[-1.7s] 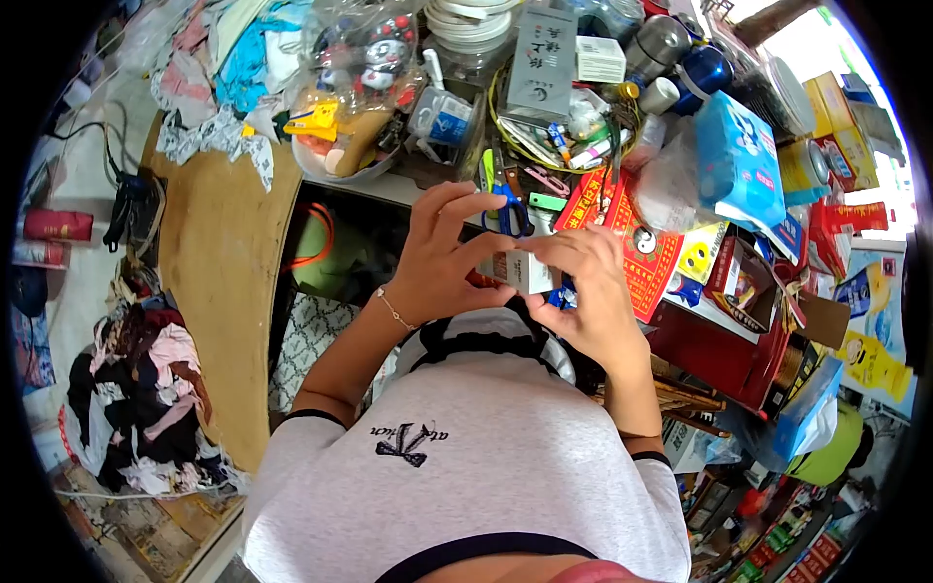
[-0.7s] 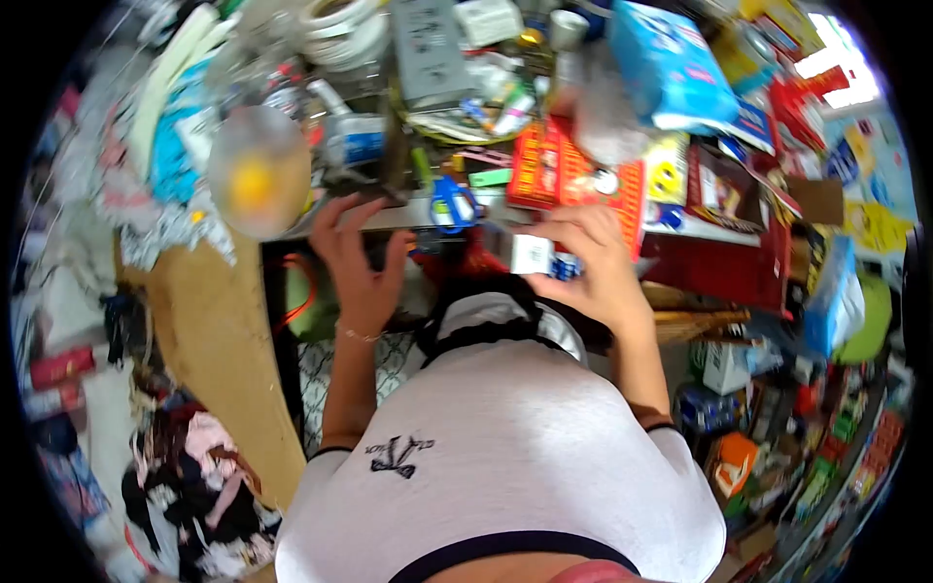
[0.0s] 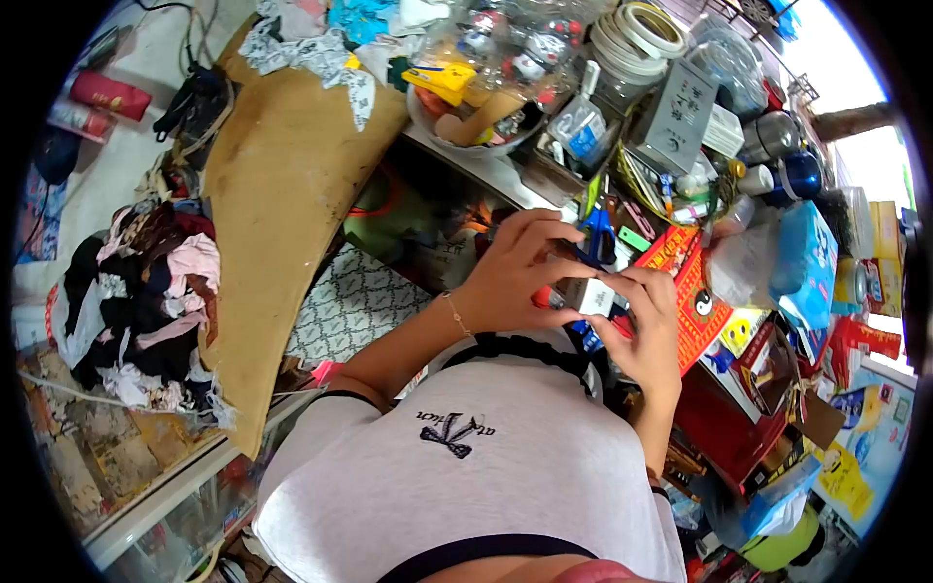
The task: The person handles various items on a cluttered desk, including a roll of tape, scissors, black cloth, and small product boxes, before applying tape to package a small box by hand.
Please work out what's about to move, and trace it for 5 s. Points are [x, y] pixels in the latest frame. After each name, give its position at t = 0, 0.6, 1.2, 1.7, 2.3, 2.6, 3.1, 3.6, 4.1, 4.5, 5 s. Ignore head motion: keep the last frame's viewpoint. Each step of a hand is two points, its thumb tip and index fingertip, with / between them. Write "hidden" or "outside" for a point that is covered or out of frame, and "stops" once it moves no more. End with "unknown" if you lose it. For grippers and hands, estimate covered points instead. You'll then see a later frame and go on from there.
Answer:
small white carton: [583, 294] [676, 285] [754, 373] [761, 432] [773, 463] [797, 447] [832, 324] [827, 305] [837, 315] stops
red battery display box: [767, 364] [767, 364] [767, 364] [767, 364] [772, 384] [767, 375] stops
left hand: [573, 307]/[593, 273] [584, 284]/[602, 252] [595, 281]/[613, 262] [645, 312]/[674, 300] [755, 412]/[799, 392] [751, 409]/[789, 387] [751, 407]/[789, 391] [733, 395]/[769, 382] [684, 336]/[710, 322] [586, 272]/[588, 246] [575, 269]/[574, 233]
right hand: [593, 313]/[609, 277] [684, 317]/[713, 297] [754, 393]/[777, 393] [756, 449]/[774, 457] [761, 483]/[770, 496] [788, 466]/[792, 477] [840, 342]/[855, 332] [839, 315]/[851, 289] [864, 350]/[884, 349] [636, 288]/[654, 271] [587, 259]/[589, 241]

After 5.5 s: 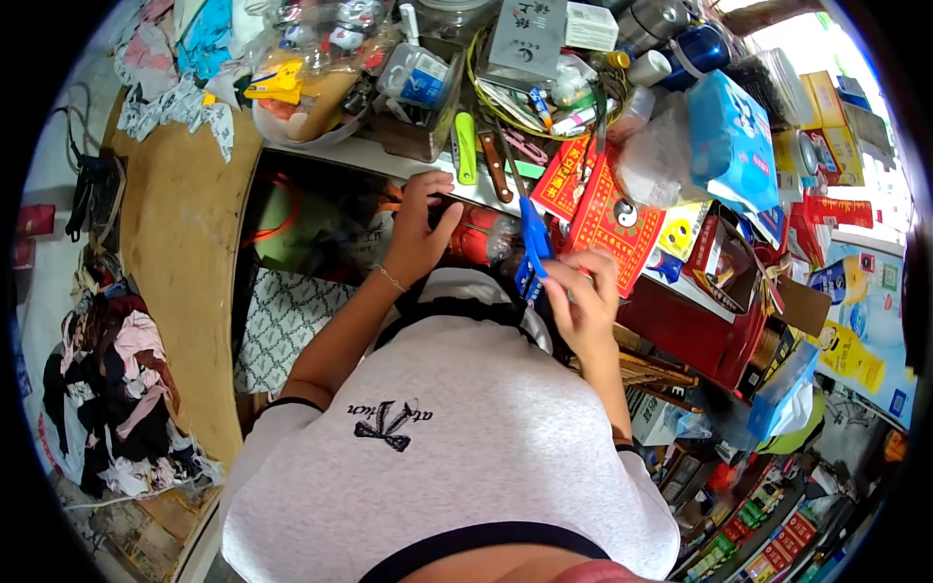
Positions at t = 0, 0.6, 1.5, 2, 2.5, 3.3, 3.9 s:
blue-handled scissors: [532, 229] [660, 307] [650, 229] stops
lime green folding knife: [465, 149] [465, 149] [465, 149] [463, 146] [462, 162] [564, 206] [503, 181]
brown wooden-handled knife: [496, 166] [496, 166] [496, 166] [496, 166] [496, 166] [489, 179] [454, 144]
left hand: [456, 204]/[444, 174] [470, 198]/[461, 168] [476, 192]/[464, 161] [448, 212]/[435, 181] [449, 210]/[437, 181] [500, 201]/[498, 171] [447, 185]/[453, 161]
right hand: [539, 274]/[544, 260] [642, 337]/[647, 332] [587, 233]/[597, 219] [454, 192]/[461, 170] [468, 188]/[478, 178] [559, 232]/[584, 223] [502, 206]/[518, 192]

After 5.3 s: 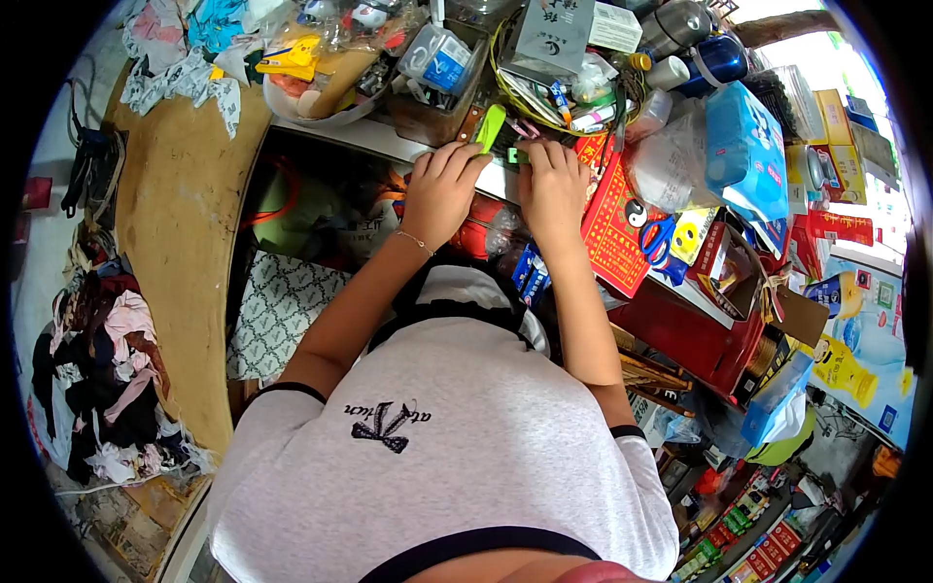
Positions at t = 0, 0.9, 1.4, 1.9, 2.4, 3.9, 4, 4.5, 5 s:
small bright pink cutter: hidden hidden hidden [531, 145] [524, 142] [506, 142] [508, 141] [514, 135] [514, 135]
pale pink utility knife: [525, 130] [535, 137] [533, 135] [560, 142] stops
left hand: [473, 174]/[487, 152] [487, 188]/[493, 172] [490, 180]/[497, 171] [491, 183]/[490, 162] [490, 184]/[486, 168] [489, 181]/[496, 169] [491, 180]/[499, 167] [502, 168]/[505, 157] [502, 163]/[507, 156]
right hand: [531, 165]/[526, 146] [540, 173]/[542, 150] [545, 167]/[542, 153] [511, 175]/[503, 157] [508, 172]/[500, 160] [513, 168]/[539, 151] [509, 170]/[533, 155] [518, 167]/[535, 158] [530, 174]/[537, 160]

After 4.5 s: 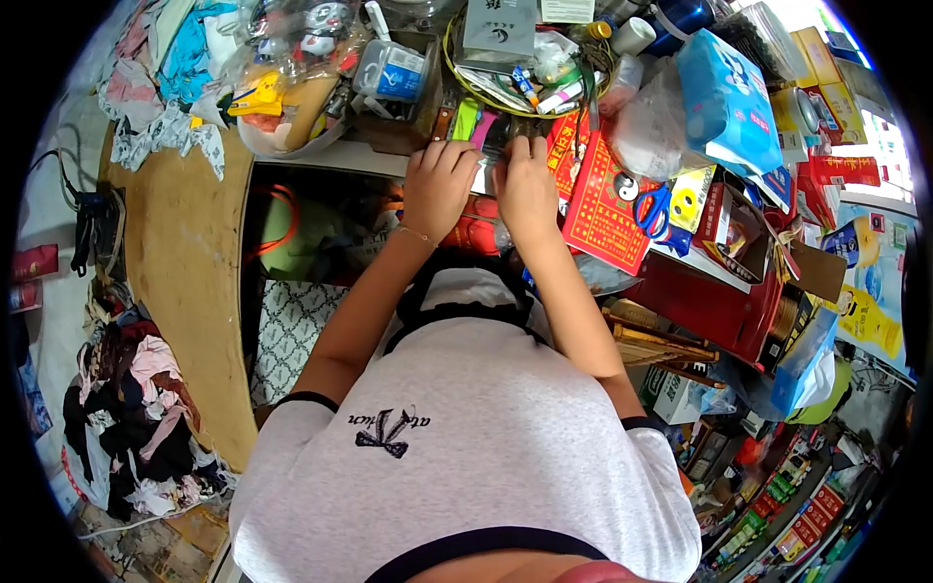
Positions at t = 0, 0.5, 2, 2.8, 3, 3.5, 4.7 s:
left hand: [479, 165]/[480, 153] [478, 160]/[482, 152] [450, 170]/[448, 157] [456, 165]/[453, 152] [449, 166]/[449, 153] [442, 169]/[442, 152] [490, 183]/[493, 152]
right hand: [496, 161]/[512, 149] [509, 165]/[515, 150] [511, 172]/[509, 159] [477, 158]/[468, 123] [471, 157]/[466, 125] [466, 164]/[470, 140] [518, 164]/[515, 155]

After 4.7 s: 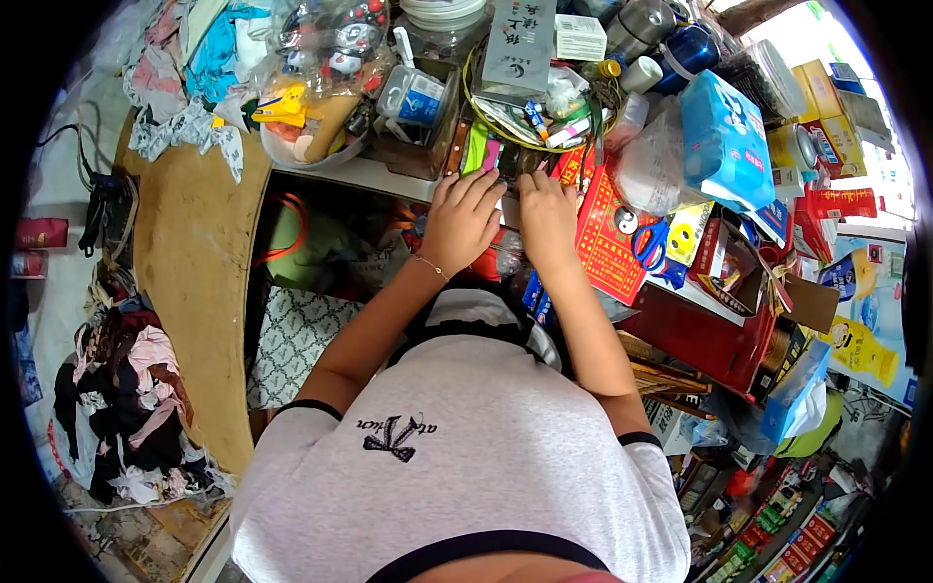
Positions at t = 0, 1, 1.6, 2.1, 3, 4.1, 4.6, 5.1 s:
blue-handled scissors: [655, 238] [655, 238] [655, 238] [655, 238] [667, 285] [625, 133] [590, 113] [574, 107]
left hand: [498, 211]/[502, 181] [452, 221]/[445, 188] [449, 220]/[439, 186] [469, 224]/[464, 190] [570, 276]/[581, 261] [495, 205]/[520, 186] [469, 203]/[505, 202] [450, 195]/[480, 199]
right hand: [525, 194]/[523, 185] [464, 217]/[454, 203] [461, 188]/[452, 177] [553, 220]/[562, 209] [654, 308]/[662, 307] [596, 175]/[612, 173] [562, 125]/[575, 130] [536, 116]/[550, 121]

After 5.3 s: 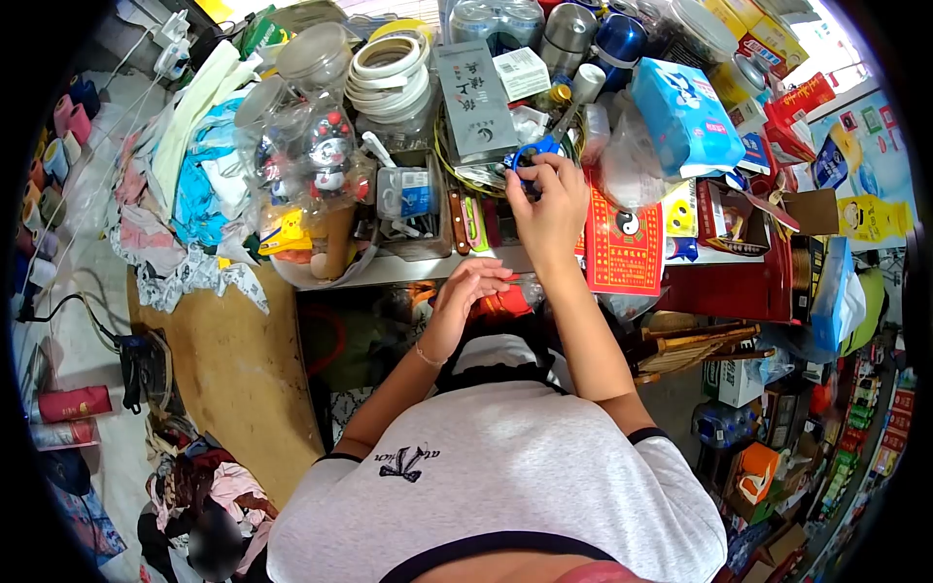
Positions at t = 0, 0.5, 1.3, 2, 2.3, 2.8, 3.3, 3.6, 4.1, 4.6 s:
small white carton: [746, 117] [746, 117] [746, 117] [784, 115] [789, 272] [629, 307] [549, 301] [558, 293] [570, 274] [600, 271]
blue battery display box: [752, 154] [752, 154] [752, 154] [752, 154] [752, 154] [752, 154] [728, 144] [736, 146] [735, 135] [748, 154]
left hand: [473, 267]/[499, 261] [481, 267]/[504, 265] [564, 262]/[579, 265] [576, 268]/[587, 266] [621, 296]/[620, 261] [627, 320]/[636, 283] [562, 317]/[547, 287] [569, 308]/[555, 276] [596, 289]/[579, 257] [615, 284]/[597, 249]
right hand: [512, 171]/[526, 170] [512, 176]/[523, 158] [794, 172]/[805, 169] [793, 126]/[807, 120] [781, 318]/[808, 272] [770, 227]/[777, 199] [748, 167]/[747, 158] [766, 141]/[767, 135] [759, 104]/[761, 94] [801, 164]/[806, 146]

